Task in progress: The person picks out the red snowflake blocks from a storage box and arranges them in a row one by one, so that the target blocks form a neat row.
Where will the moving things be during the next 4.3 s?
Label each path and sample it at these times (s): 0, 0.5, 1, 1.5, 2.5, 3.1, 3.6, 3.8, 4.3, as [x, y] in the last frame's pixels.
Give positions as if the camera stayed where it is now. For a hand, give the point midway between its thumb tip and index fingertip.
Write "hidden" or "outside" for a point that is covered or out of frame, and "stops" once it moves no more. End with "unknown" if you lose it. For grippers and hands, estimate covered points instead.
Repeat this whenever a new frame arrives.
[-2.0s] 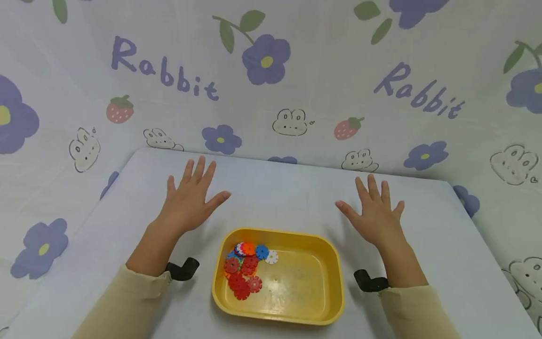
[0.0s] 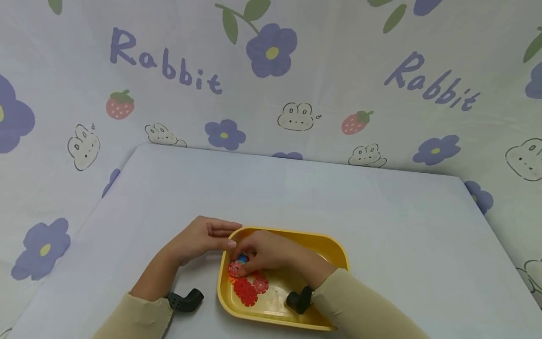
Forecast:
red snowflake block: [235, 269] [235, 268] [235, 270] [238, 275] [270, 179] [288, 186] [285, 192] stops
left hand: [248, 230] [244, 234] [243, 240] stops
right hand: [244, 259] [245, 257] [243, 258] [245, 262] [276, 177] [293, 180] [288, 186] [291, 185] [289, 174]

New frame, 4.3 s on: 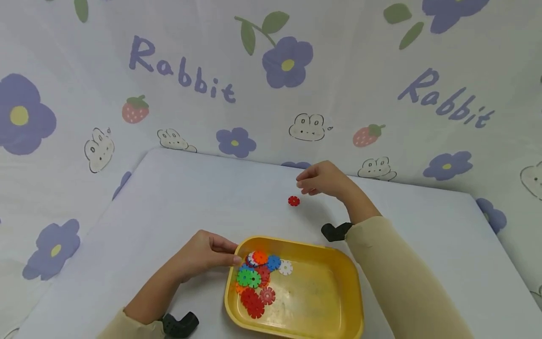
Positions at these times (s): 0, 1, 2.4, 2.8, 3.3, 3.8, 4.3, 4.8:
red snowflake block: [249, 298] [249, 298] hidden [252, 298] [252, 294] [243, 292] [245, 275] [288, 186]
right hand: [299, 183] [258, 274] [262, 299] [254, 288] [258, 284] [251, 283] [250, 266] [291, 185]

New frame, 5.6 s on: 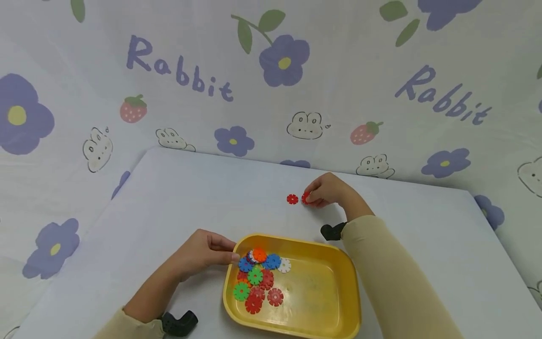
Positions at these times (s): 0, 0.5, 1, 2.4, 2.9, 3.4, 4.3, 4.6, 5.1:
right hand: [307, 195] [309, 196] [307, 199] [266, 225] [265, 269] [264, 273] [258, 265] [257, 261] [259, 267]

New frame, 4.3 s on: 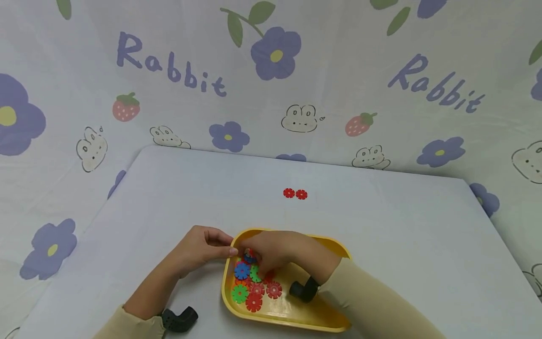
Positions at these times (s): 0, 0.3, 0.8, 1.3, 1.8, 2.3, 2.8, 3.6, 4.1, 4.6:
red snowflake block: hidden hidden hidden hidden [252, 263] [249, 265] [248, 269] [247, 269] [260, 219] [303, 170]
right hand: [256, 259] [255, 255] [257, 261] [253, 265] [255, 271] [250, 267] [251, 266] [251, 262] [263, 218] [299, 173]

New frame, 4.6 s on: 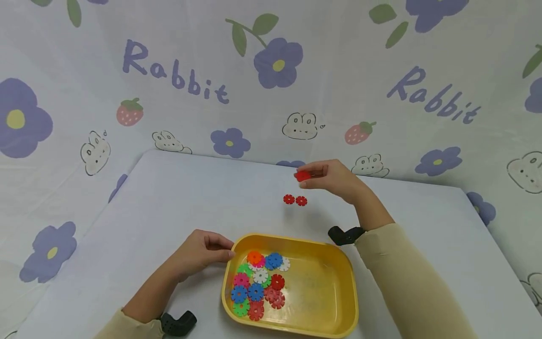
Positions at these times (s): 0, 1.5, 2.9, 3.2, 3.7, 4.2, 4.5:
red snowflake block: [303, 176] [313, 202] stops
right hand: [300, 179] [313, 200] [312, 199] [311, 186] [274, 207] [268, 258] [277, 276]

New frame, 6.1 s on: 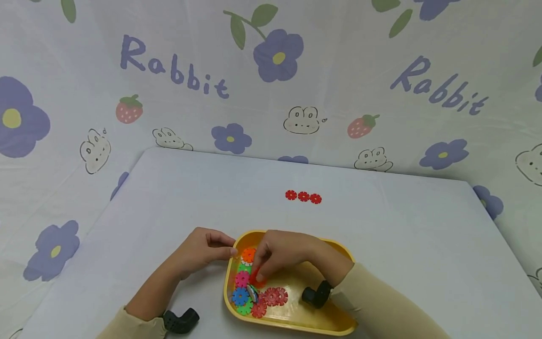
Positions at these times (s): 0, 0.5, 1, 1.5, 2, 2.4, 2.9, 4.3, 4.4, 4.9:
red snowflake block: [257, 277] [255, 274] [254, 276] [260, 239] [309, 184] [327, 190] [329, 199] stops
right hand: [261, 269] [257, 265] [258, 269] [264, 236] [307, 186] [324, 189] [325, 195] [325, 196] [325, 195] [319, 177]

